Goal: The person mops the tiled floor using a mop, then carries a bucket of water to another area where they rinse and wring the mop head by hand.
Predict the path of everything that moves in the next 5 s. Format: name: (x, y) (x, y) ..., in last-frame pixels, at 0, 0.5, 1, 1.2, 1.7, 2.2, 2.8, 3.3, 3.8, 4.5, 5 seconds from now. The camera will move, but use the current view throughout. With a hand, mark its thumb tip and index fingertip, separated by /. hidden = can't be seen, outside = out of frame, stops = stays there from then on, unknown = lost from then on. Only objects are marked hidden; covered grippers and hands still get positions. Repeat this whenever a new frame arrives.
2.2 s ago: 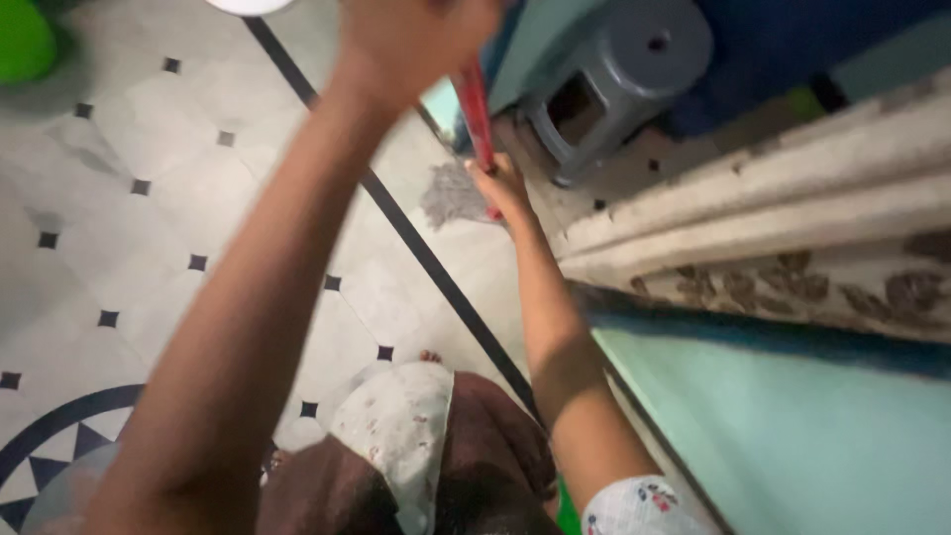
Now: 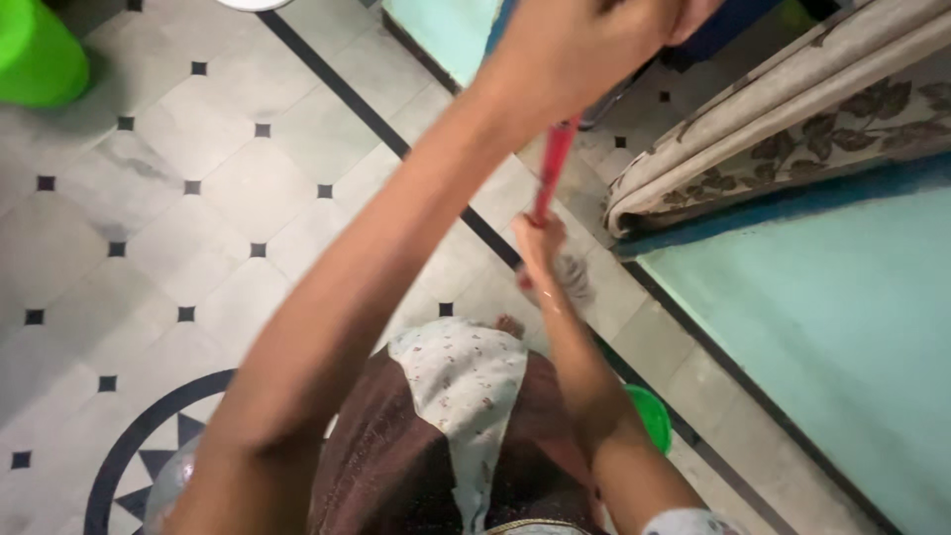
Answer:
red-handled string mop: (542, 208) (335, 191) (541, 298) (619, 337) (564, 389) outside outside (298, 469) (342, 445) outside outside
left hand: outside/(672, 31) (308, 23)/(280, 69) (598, 174)/(583, 202) (709, 283)/(732, 298) (666, 443)/(687, 465) outside outside outside outside outside unknown
right hand: (527, 215)/(531, 223) (326, 198)/(336, 210) (509, 281)/(522, 278) (581, 311)/(590, 311) (530, 331)/(542, 341) (209, 441)/(214, 416) outside (330, 380)/(339, 368) (371, 353)/(385, 349) outside outside

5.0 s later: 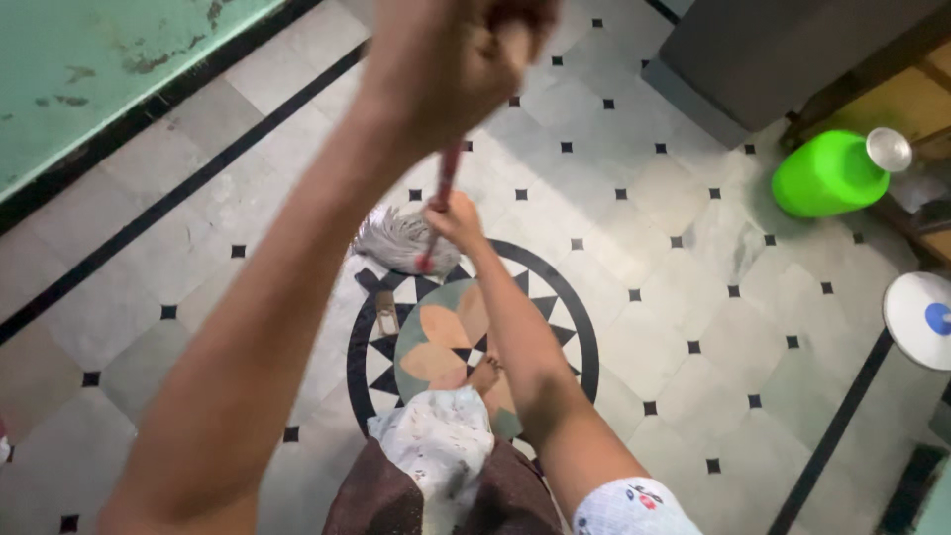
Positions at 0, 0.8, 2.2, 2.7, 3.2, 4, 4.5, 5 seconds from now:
red-handled string mop: (441, 201) (674, 247) outside outside outside outside outside outside
left hand: (510, 15)/(533, 48) (758, 95)/(761, 107) outside outside outside outside unknown
right hand: (424, 214)/(431, 217) (651, 276)/(658, 284) outside outside (446, 20)/(452, 32) outside outside outside

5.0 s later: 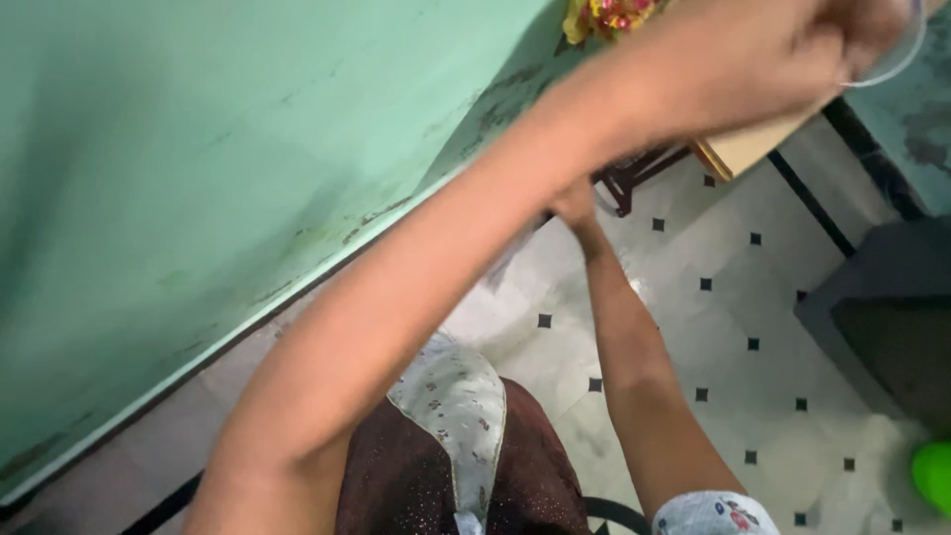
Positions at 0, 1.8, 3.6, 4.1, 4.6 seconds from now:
red-handled string mop: (508, 259) outside hidden outside (641, 511)
right hand: (546, 187)/(546, 170) (110, 489)/(120, 474) outside outside (601, 416)/(600, 406)

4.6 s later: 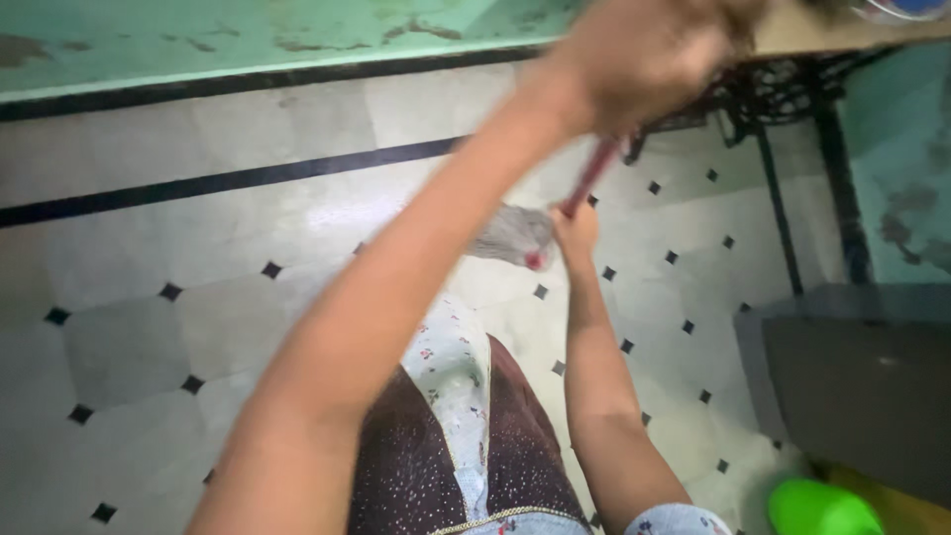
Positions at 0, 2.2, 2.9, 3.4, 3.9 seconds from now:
red-handled string mop: (572, 204) (542, 408) (455, 502) outside outside
left hand: (696, 46)/(715, 43) (627, 433)/(627, 462) outside outside outside
right hand: (555, 210)/(557, 205) (530, 359)/(535, 358) (465, 410)/(473, 417) (92, 442)/(116, 426) (183, 445)/(183, 428)

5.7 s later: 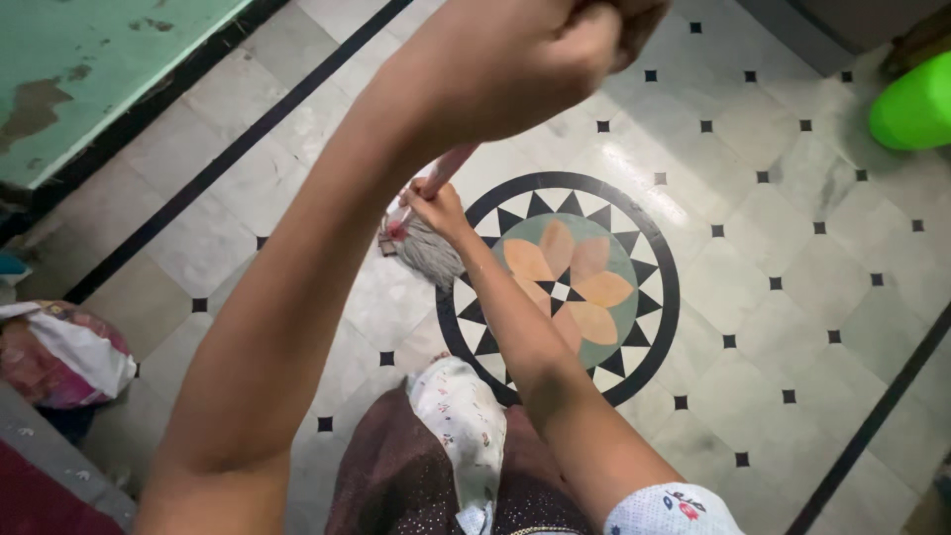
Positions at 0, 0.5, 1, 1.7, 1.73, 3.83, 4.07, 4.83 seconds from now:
red-handled string mop: (431, 184) (594, 273) (877, 503) outside outside outside (592, 521) (179, 402)
left hand: (578, 26)/(595, 68) (886, 207)/(844, 230) outside outside outside outside outside outside
right hand: (403, 192)/(405, 201) (537, 249)/(541, 254) (787, 434)/(784, 437) (781, 486)/(770, 497) (766, 475)/(755, 486) (708, 508)/(710, 512) (570, 437)/(577, 443) (215, 275)/(219, 248)

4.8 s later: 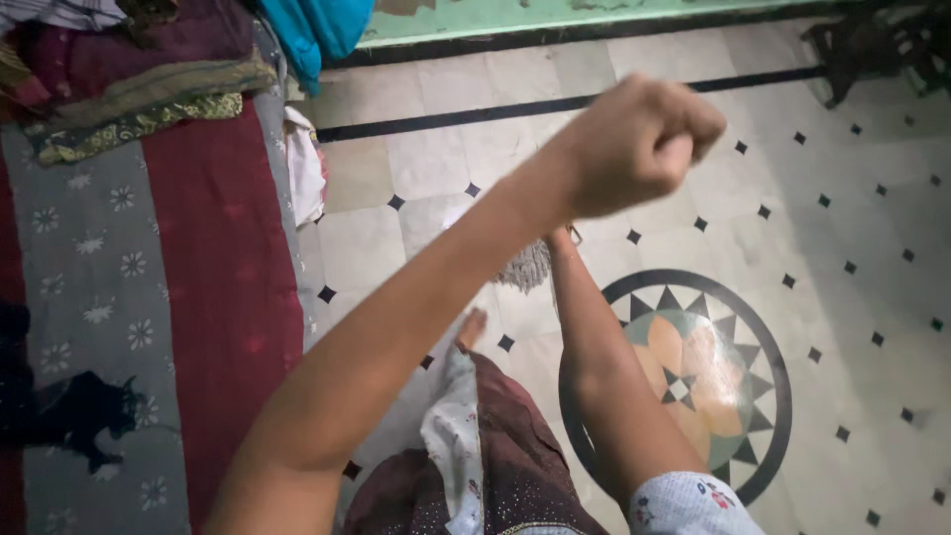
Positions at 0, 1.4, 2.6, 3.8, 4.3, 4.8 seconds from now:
red-handled string mop: (526, 265) outside outside outside outside (538, 104)
left hand: (656, 150)/(655, 150) outside outside outside outside outside
right hand: (526, 194)/(535, 178) (434, 4)/outside (387, 13)/(400, 18) (287, 20)/(294, 30) (414, 68)/(428, 73) (545, 143)/(553, 144)

